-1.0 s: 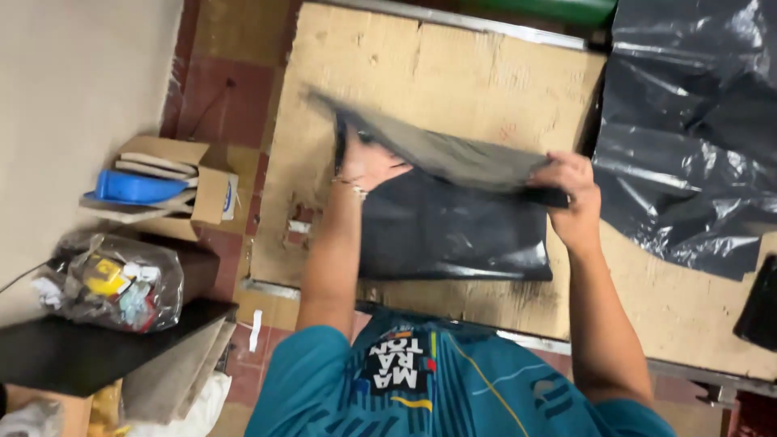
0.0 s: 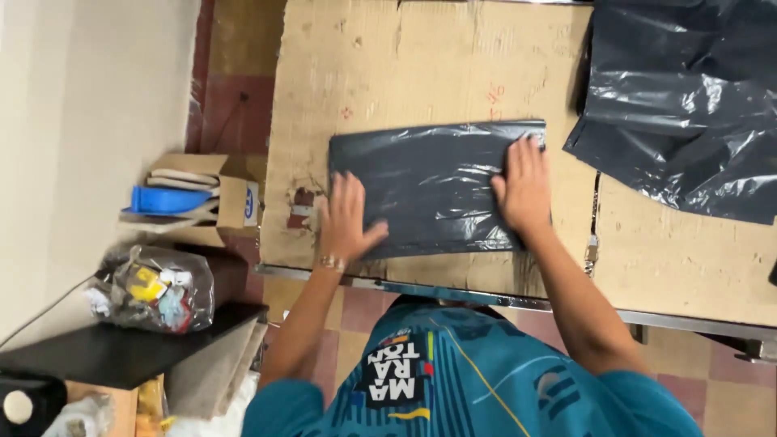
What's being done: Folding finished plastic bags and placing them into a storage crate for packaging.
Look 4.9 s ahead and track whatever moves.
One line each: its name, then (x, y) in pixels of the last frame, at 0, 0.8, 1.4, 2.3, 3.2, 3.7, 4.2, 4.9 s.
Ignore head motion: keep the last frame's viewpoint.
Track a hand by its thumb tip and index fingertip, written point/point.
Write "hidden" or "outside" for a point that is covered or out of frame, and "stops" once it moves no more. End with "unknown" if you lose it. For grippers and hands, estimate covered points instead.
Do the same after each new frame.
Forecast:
black plastic bag bundle: (435, 189) (449, 189) (384, 190) stops
black plastic bag bundle: (682, 97) (682, 97) (719, 79) outside (658, 156) (661, 149) (689, 153) (697, 156)
left hand: (392, 226)/(370, 184) (383, 183)/(381, 176) (598, 106)/(569, 102) (621, 139)/(600, 123) (554, 104)/(547, 99) (543, 142)/(532, 137) (522, 237)/(508, 226) (639, 243)/(651, 203)
right hand: (481, 179)/(496, 144) (485, 235)/(474, 239) outside outside (766, 160)/(763, 162) (755, 146)/(755, 147) (726, 284)/(768, 258) (669, 221)/(693, 192)

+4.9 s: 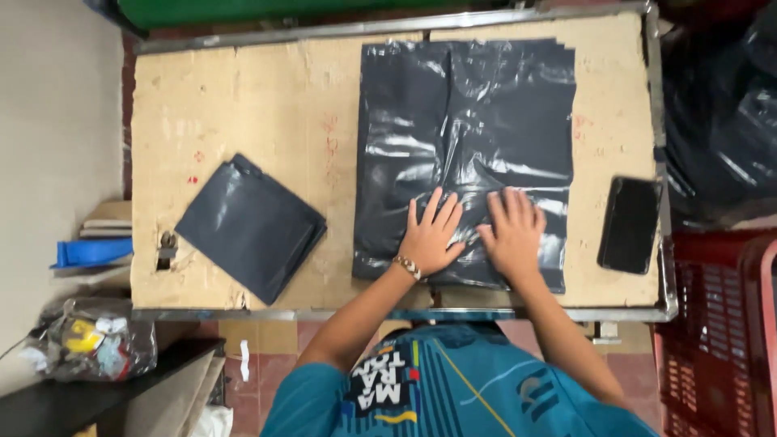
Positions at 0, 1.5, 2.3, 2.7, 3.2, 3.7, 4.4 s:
black plastic bag bundle: (465, 160) (449, 235) (503, 243) (507, 242) (307, 232) (257, 222) (650, 304)
left hand: (463, 242)/(462, 204) (374, 169)/(361, 154) (478, 192)/(463, 234) (489, 200)/(476, 180) (248, 229)/(229, 224) (239, 193)/(217, 180) (595, 270)/(589, 199)
right hand: (478, 218)/(492, 189) (508, 305)/(496, 288) (490, 309)/(482, 298) (523, 285)/(511, 291) (358, 264)/(373, 237) (278, 249)/(304, 226) (663, 351)/(673, 356)

